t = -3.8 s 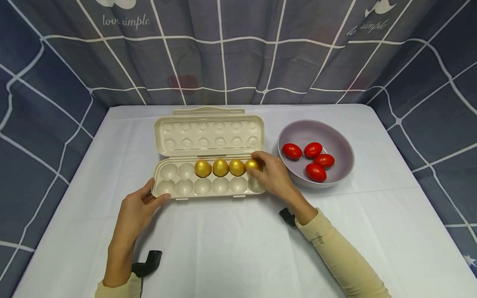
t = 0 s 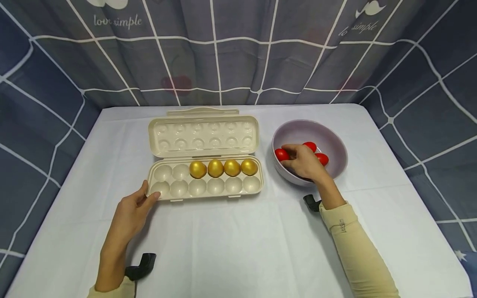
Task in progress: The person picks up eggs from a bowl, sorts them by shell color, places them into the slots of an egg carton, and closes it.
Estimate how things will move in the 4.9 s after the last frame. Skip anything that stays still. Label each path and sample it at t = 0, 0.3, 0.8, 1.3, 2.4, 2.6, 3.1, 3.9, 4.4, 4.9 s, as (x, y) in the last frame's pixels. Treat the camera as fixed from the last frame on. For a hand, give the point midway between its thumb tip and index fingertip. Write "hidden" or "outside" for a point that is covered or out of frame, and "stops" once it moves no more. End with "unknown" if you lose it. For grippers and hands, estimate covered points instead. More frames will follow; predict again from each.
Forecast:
red egg: (282, 155) (283, 155) (283, 154) (285, 144) (231, 166) (217, 172) (198, 180) (196, 186) stops
right hand: (281, 155) (280, 156) (280, 154) (285, 143) (229, 168) (213, 174) (193, 185) (194, 188) (197, 188) (232, 169)

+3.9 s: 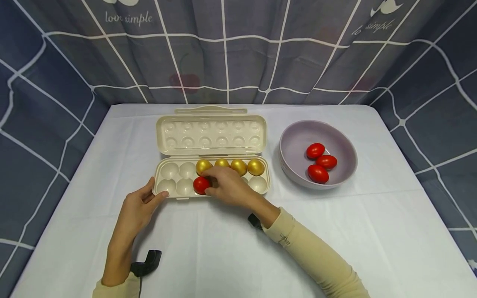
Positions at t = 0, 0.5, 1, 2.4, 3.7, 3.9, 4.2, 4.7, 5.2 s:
red egg: (318, 174) (318, 174) (318, 174) (305, 170) (295, 151) (297, 147) (298, 146) (249, 161) (223, 175)
right hand: (200, 187) (203, 187) (239, 168) (306, 165) (293, 152) (296, 148) (297, 147) (247, 163) (219, 177)

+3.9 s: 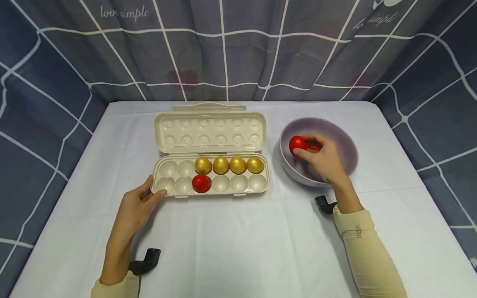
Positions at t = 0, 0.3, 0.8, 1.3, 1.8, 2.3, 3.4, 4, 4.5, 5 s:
red egg: (297, 145) (298, 144) (248, 159) (222, 174) (222, 180) (219, 183) stops
right hand: (296, 145) (297, 144) (246, 161) (217, 176) (217, 183) (216, 185) (261, 153) (317, 145) (316, 140) (306, 149)

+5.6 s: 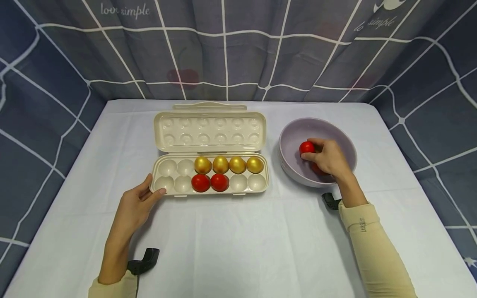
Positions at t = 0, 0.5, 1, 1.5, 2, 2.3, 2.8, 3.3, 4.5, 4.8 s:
red egg: (307, 149) (307, 146) (303, 142) (273, 146) (241, 170) (239, 174) (238, 179) stops
right hand: (305, 149) (303, 146) (300, 142) (269, 146) (236, 172) (233, 178) (232, 183) (231, 186) (235, 186) (238, 182)

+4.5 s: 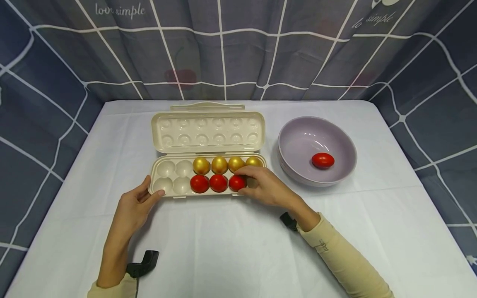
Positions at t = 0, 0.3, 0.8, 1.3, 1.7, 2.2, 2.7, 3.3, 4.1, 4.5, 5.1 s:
red egg: (323, 161) (323, 161) (323, 161) (323, 161) (323, 161) (322, 162) (320, 154) (315, 147) (303, 152) (302, 151) (303, 144)
right hand: (234, 187) (236, 182) (254, 168) (285, 160) (306, 157) (322, 155) (316, 150) (316, 143) (302, 151) (302, 150) (301, 146)

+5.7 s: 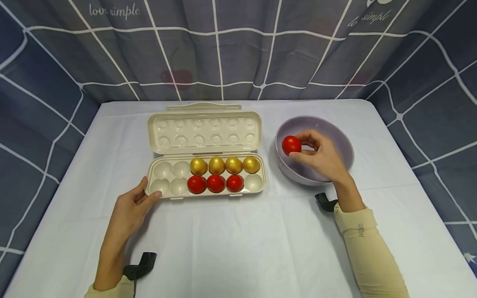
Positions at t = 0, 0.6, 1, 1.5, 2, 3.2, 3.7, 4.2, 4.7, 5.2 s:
red egg: (291, 146) (255, 162) (250, 172) (252, 179) (252, 180) (251, 183) (251, 183) (251, 183) (251, 183) hidden
cream plastic egg carton: (206, 154) (206, 154) (206, 154) (206, 154) (206, 154) (206, 154) (206, 153) (206, 154) (202, 170) (203, 176)
right hand: (292, 148) (253, 164) (247, 175) (250, 181) (250, 180) (258, 151) (247, 111) (245, 113) (238, 161) (233, 184)

